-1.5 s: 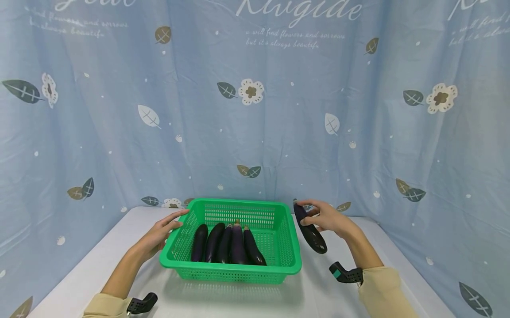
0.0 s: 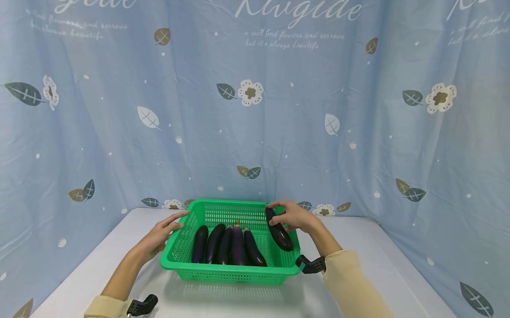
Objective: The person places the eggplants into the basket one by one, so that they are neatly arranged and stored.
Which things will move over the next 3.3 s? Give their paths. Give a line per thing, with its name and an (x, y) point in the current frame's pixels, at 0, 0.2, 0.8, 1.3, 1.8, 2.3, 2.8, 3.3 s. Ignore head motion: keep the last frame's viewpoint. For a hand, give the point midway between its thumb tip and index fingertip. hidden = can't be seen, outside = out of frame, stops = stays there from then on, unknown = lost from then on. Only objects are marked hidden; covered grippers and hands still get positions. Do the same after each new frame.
dark purple eggplant: (279, 231) (275, 233) (268, 243) (267, 249) stops
right hand: (266, 215) (263, 218) (255, 231) (254, 238) stops

